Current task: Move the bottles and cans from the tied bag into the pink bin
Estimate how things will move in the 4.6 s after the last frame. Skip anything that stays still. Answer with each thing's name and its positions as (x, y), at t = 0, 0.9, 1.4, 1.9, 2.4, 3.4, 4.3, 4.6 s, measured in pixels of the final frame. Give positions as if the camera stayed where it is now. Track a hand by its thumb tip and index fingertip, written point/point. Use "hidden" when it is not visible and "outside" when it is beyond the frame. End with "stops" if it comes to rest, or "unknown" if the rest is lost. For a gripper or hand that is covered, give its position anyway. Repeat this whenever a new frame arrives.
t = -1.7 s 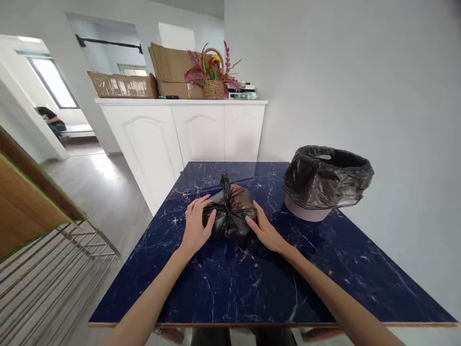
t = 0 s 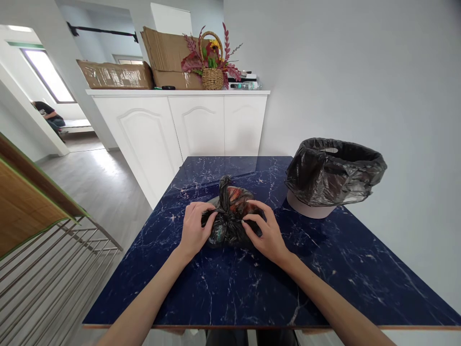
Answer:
black plastic bag: (229, 218) (224, 217) (221, 217) (227, 221) (232, 224) (225, 235) (230, 242) (223, 239)
clear plastic bottle with teal cap: hidden hidden hidden hidden hidden (216, 246) (208, 260) (109, 220)
left hand: (214, 212)/(214, 209) (194, 199)/(186, 198) (182, 198)/(175, 199) (215, 216)/(217, 209) (215, 219)/(214, 229) (182, 242)/(180, 240) (164, 218)/(165, 210) (81, 179)/(86, 170)
right hand: (246, 223)/(242, 219) (254, 214)/(253, 214) (262, 209)/(262, 204) (252, 226)/(247, 231) (254, 224)/(248, 221) (260, 256)/(252, 253) (272, 246)/(263, 244) (273, 247)/(263, 244)

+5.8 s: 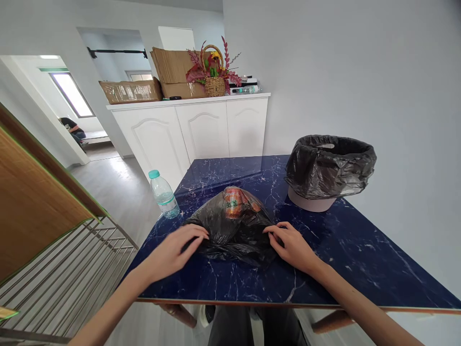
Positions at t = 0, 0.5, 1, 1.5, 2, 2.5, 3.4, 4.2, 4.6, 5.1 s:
black plastic bag: (230, 231) (233, 229) (233, 227) (229, 237) (225, 238) (225, 238) (232, 238) (240, 231) (237, 230) (234, 230)
clear plastic bottle with teal cap: hidden (203, 219) (201, 214) (179, 220) (134, 214) (150, 211) stops
orange soda can: (233, 202) (233, 202) (233, 202) (233, 202) (233, 202) (233, 202) (233, 202) (241, 212) (208, 204) (130, 240)
left hand: (199, 241)/(208, 240) (202, 221)/(204, 208) (204, 213)/(200, 203) (158, 194)/(150, 175) (119, 192)/(103, 182) (141, 190)/(128, 184) (214, 236)/(234, 227) (232, 214)/(247, 205) (217, 215)/(205, 200) (145, 239)/(130, 241)
right hand: (269, 235)/(262, 234) (270, 234)/(262, 233) (272, 235)/(260, 230) (272, 235)/(260, 231) (271, 236)/(262, 233) (271, 236)/(260, 231) (270, 239)/(261, 238) (278, 228)/(266, 216) (279, 227)/(269, 217) (279, 230)/(269, 221)

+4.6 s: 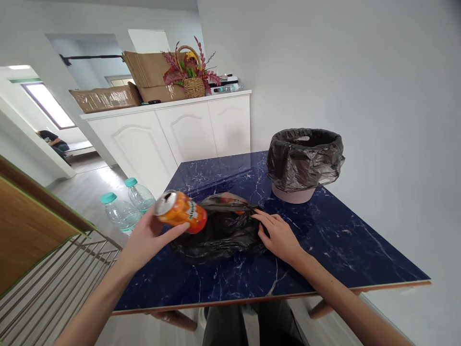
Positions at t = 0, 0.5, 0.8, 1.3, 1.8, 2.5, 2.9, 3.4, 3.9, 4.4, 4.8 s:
black plastic bag: (220, 233) (218, 233) (218, 235) (215, 235) (218, 234) (228, 233) (228, 230) (227, 239) (232, 246) (241, 239) (244, 247)
orange soda can: (181, 211) (104, 258) (111, 255) (120, 251) (124, 251) stops
orange soda can: (234, 203) (234, 203) (234, 203) (234, 203) (234, 203) (234, 204) (233, 205) (232, 219) (229, 219) (215, 197) (168, 225)
left hand: (188, 223)/(180, 208) (119, 255)/(106, 258) unknown
right hand: (261, 226)/(251, 216) (260, 228)/(251, 220) (260, 227)/(251, 222) (236, 254)/(221, 250) (231, 243)/(221, 227) (240, 228)/(227, 214) (238, 212)/(236, 196) (238, 231)/(236, 209) (233, 228)/(232, 207) (215, 209)/(220, 187) (164, 235)/(169, 214)

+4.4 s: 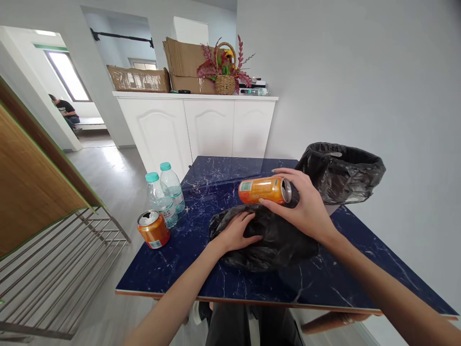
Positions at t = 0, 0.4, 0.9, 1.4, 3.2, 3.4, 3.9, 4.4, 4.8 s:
black plastic bag: (267, 238) (268, 247) (265, 241) (263, 243) (271, 277) (262, 266) (266, 246) (263, 238) (263, 237)
orange soda can: (264, 190) (200, 211) (185, 210) (187, 204) stops
left hand: (263, 240)/(259, 214) (257, 237)/(259, 219) (255, 237)/(254, 215) (258, 231)/(255, 204) (238, 200)/(233, 203) (225, 191)/(222, 192) (222, 199)/(220, 198) (216, 203)/(212, 202) (211, 210)/(208, 205)
right hand: (264, 202)/(271, 182) (196, 220)/(201, 200) (178, 215)/(184, 200) (212, 208)/(208, 196) unknown

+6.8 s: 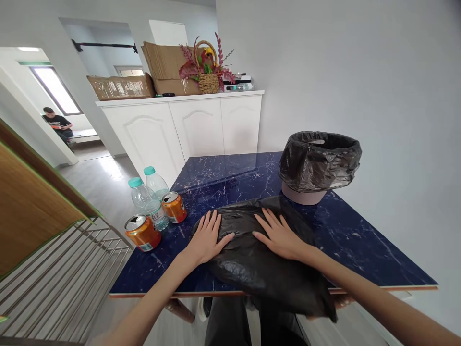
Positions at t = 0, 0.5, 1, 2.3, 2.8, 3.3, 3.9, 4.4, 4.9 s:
black plastic bag: (259, 255) (269, 244) (257, 248) (263, 242) (261, 237) (262, 236) (262, 239) (290, 246) (293, 237)
left hand: (232, 239)/(225, 217) (233, 246)/(234, 223) (222, 248)/(222, 226) (206, 246)/(206, 226) (221, 266)/(226, 239) (214, 261)/(224, 240) (195, 243)/(206, 241) (262, 227)/(277, 227) (283, 243)/(283, 222)
right hand: (254, 233)/(256, 215) (224, 239)/(226, 218) (263, 233)/(262, 216) (266, 254)/(258, 222) (251, 238)/(244, 219) (277, 226)/(270, 210) (281, 231)/(272, 212) (278, 247)/(264, 222) (306, 226)/(316, 206)

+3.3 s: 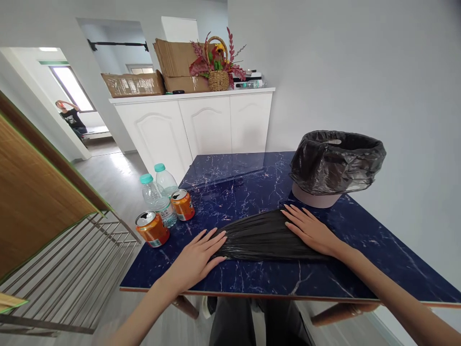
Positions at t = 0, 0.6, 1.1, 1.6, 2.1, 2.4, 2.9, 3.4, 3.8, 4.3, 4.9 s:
black plastic bag: (272, 236) (273, 241) (306, 250) (306, 240) (286, 243) (285, 243) (292, 239) (296, 261) (300, 255) (299, 244) (292, 244)
left hand: (223, 260)/(233, 239) (204, 241)/(216, 239) (278, 229)/(293, 229) (296, 245)/(295, 224) (286, 250)/(285, 223) (286, 254)/(283, 223) (262, 247)/(266, 232) (270, 264)/(274, 252) (282, 240)/(291, 223) (295, 253)/(305, 233) (286, 255)/(290, 229)
right hand: (288, 227)/(280, 211) (293, 233)/(283, 213) (293, 250)/(275, 222) (321, 229)/(332, 208) (286, 237)/(281, 219) (287, 238)/(282, 220) (274, 268)/(263, 252) (328, 276)/(307, 261) (307, 281)/(308, 248) (309, 261)/(302, 233) (296, 260)/(299, 234)

